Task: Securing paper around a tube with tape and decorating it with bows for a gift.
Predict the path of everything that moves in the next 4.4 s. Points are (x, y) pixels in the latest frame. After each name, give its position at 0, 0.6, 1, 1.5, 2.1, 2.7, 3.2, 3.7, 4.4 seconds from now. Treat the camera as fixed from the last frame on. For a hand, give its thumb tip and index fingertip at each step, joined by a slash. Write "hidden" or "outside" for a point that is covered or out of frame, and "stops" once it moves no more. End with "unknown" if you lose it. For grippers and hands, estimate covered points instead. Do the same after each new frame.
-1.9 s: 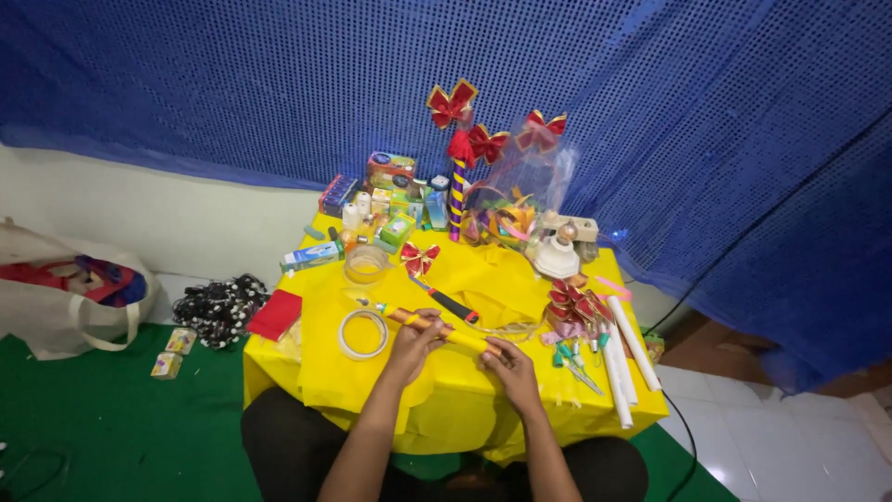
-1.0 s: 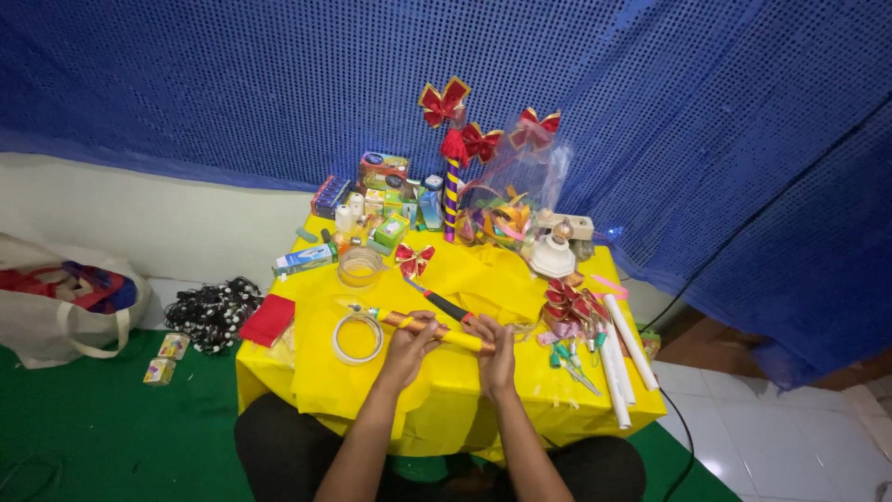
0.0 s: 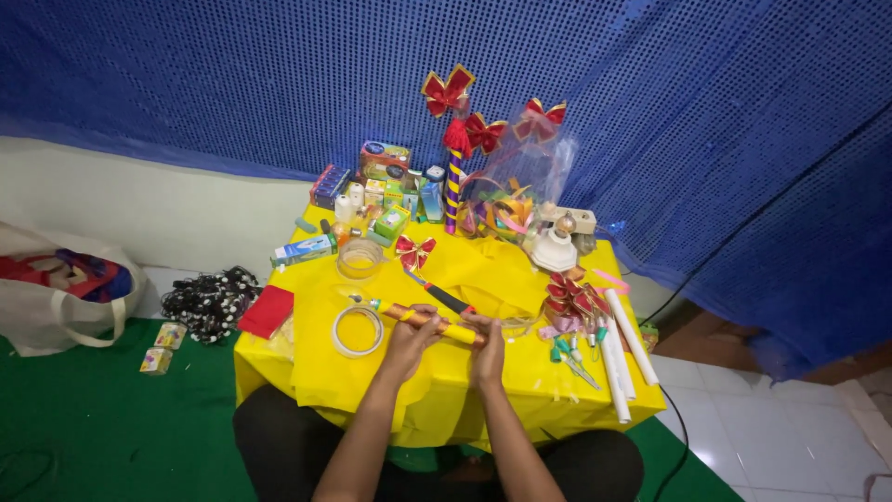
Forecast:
right hand: (502, 319)/(471, 317) (485, 344)/(487, 329) (481, 343)/(486, 330) (482, 342)/(487, 329) (482, 346)/(489, 332) (485, 346)/(493, 339) (477, 350)/(491, 339) (476, 345)/(477, 332) (462, 347)/(470, 329)

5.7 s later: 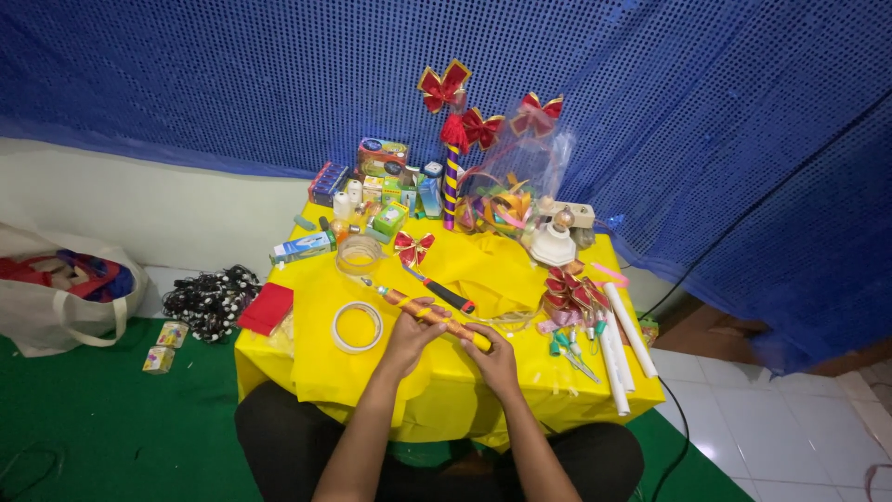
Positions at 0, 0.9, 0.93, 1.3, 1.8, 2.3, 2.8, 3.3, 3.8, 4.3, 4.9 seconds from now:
yellow tube with spiral ribbon and bulb: (428, 315) (428, 315) (428, 315) (428, 315) (430, 315) (429, 314) (430, 314) (439, 303) (450, 303) (496, 292) (500, 299)
left hand: (447, 328)/(432, 299) (444, 326)/(429, 299) (444, 326)/(430, 299) (445, 327)/(431, 299) (446, 327)/(432, 300) (447, 327)/(434, 299) (447, 327)/(433, 298) (451, 326)/(432, 291) (455, 325)/(444, 299) (472, 351)/(470, 318) (465, 342)/(463, 325)
right hand: (461, 343)/(467, 325) (469, 339)/(471, 327) (469, 338)/(471, 327) (468, 338)/(472, 328) (468, 341)/(472, 329) (463, 338)/(468, 325) (465, 341)/(471, 327) (465, 338)/(458, 323) (454, 328)/(451, 311) (482, 312)/(488, 300) (486, 310)/(494, 301)

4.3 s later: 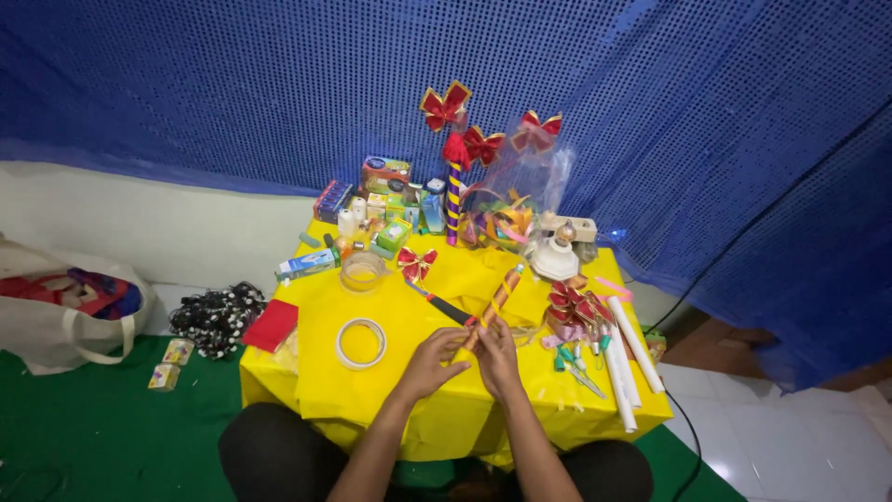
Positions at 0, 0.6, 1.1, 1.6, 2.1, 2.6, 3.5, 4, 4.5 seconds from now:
yellow tube with spiral ribbon and bulb: (493, 307) (497, 314) (497, 315) (497, 318) (498, 319) (495, 317) (496, 324) stops
left hand: (471, 367)/(468, 333) (464, 358)/(461, 341) (461, 356)/(461, 340) (459, 355)/(459, 339) (458, 356)/(458, 341) (461, 351)/(455, 331) (456, 349)/(454, 335) stops
right hand: (481, 328)/(486, 316) (484, 325)/(492, 317) (472, 333)/(491, 317) (470, 336)/(492, 318) (475, 334)/(493, 320) (474, 334)/(491, 320) (492, 321)/(494, 312) (495, 328)/(499, 325) (496, 327)/(500, 329)

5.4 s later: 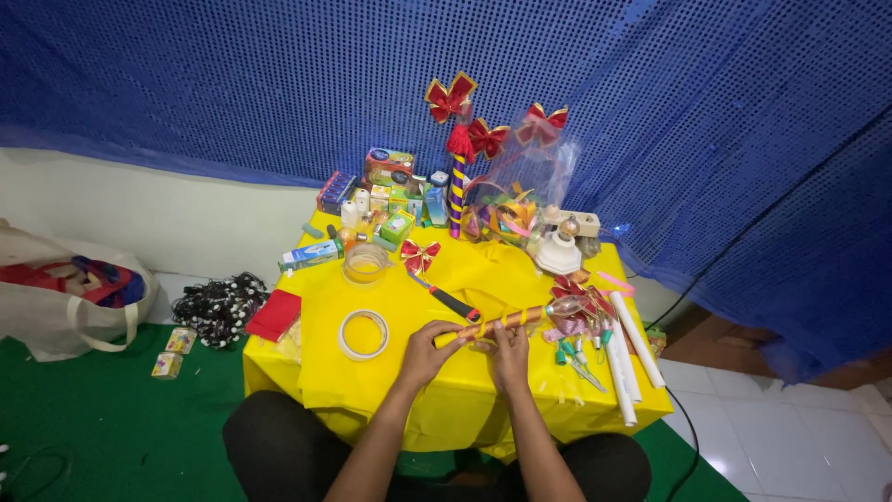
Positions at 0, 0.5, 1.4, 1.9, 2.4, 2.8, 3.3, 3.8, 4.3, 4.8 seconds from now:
right hand: (498, 322)/(502, 321) (500, 323)/(503, 321) (498, 324)/(508, 311) (494, 325)/(507, 311) (493, 323)/(505, 309) (493, 324)/(506, 310) (493, 325)/(503, 314) (494, 324)/(504, 314) (492, 323)/(503, 312) (473, 336)/(512, 307)

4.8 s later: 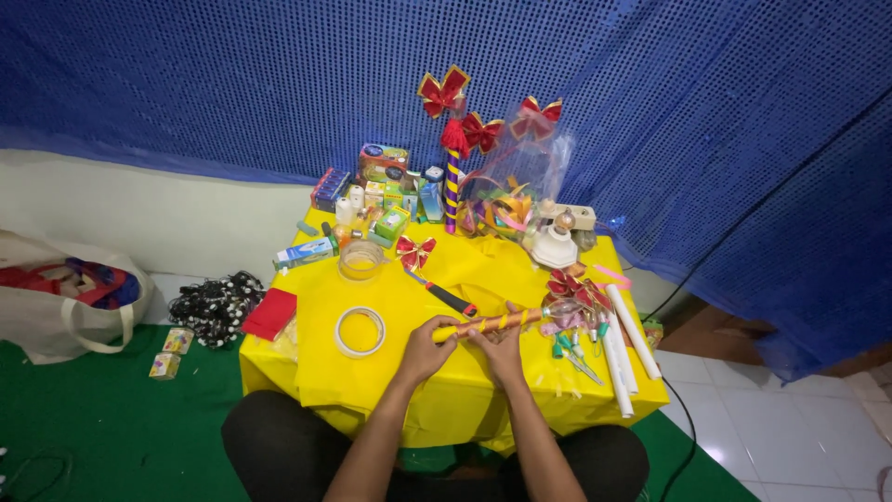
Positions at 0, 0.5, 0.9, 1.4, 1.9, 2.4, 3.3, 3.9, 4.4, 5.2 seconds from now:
yellow tube with spiral ribbon and bulb: (496, 322) (495, 321) (496, 322) (497, 322) (498, 322) (497, 323) (499, 322) (498, 323) (502, 320) (481, 293)
left hand: (453, 335)/(456, 322) (454, 334)/(457, 322) (457, 334)/(460, 318) (458, 331)/(462, 320) (457, 334)/(463, 321) (459, 334)/(463, 322) (466, 340)/(464, 328) (467, 348)/(464, 327) (465, 344)/(464, 330) (465, 340)/(463, 324)
right hand: (472, 334)/(510, 304) (469, 333)/(513, 304) (472, 333)/(517, 304) (474, 331)/(516, 303) (466, 336)/(512, 309) (468, 336)/(511, 309) (494, 320)/(503, 314) (493, 320)/(499, 321) (491, 318)/(498, 319) (471, 307)/(476, 287)

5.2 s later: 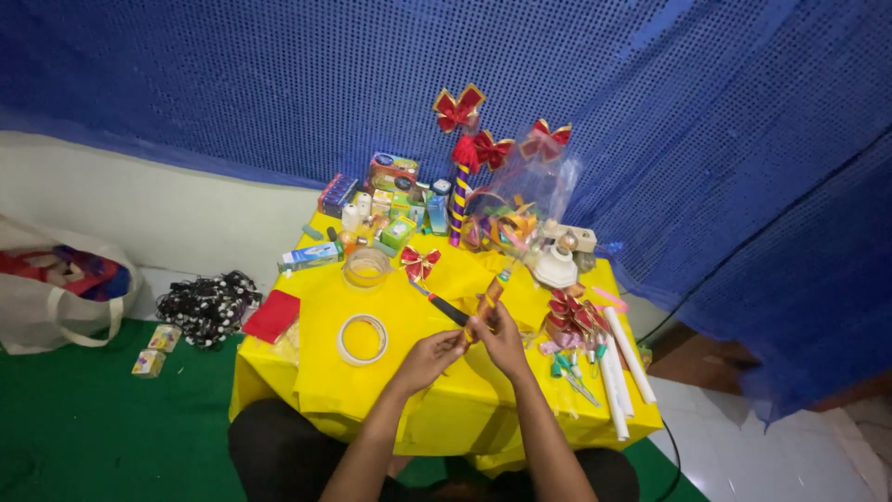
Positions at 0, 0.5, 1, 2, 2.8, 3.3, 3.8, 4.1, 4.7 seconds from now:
yellow tube with spiral ribbon and bulb: (486, 304) (481, 302) (467, 295) (465, 290) (465, 329) (465, 338) stops
red bow with gold trim: (578, 315) (578, 315) (578, 315) (578, 315) (578, 315) (578, 315) (578, 315) (578, 315) (615, 277)
left hand: (468, 351)/(465, 334) (465, 353)/(463, 333) (457, 345)/(454, 325) (473, 317)/(450, 297) (440, 334)/(423, 316) (441, 351)/(428, 360) stops
right hand: (474, 318)/(480, 298) (471, 319)/(475, 293) (454, 344)/(463, 322) (457, 348)/(466, 321) (506, 374)/(495, 351) (513, 373)/(503, 353) (573, 338)/(571, 317) (608, 338)/(607, 314) (625, 302)/(626, 290)

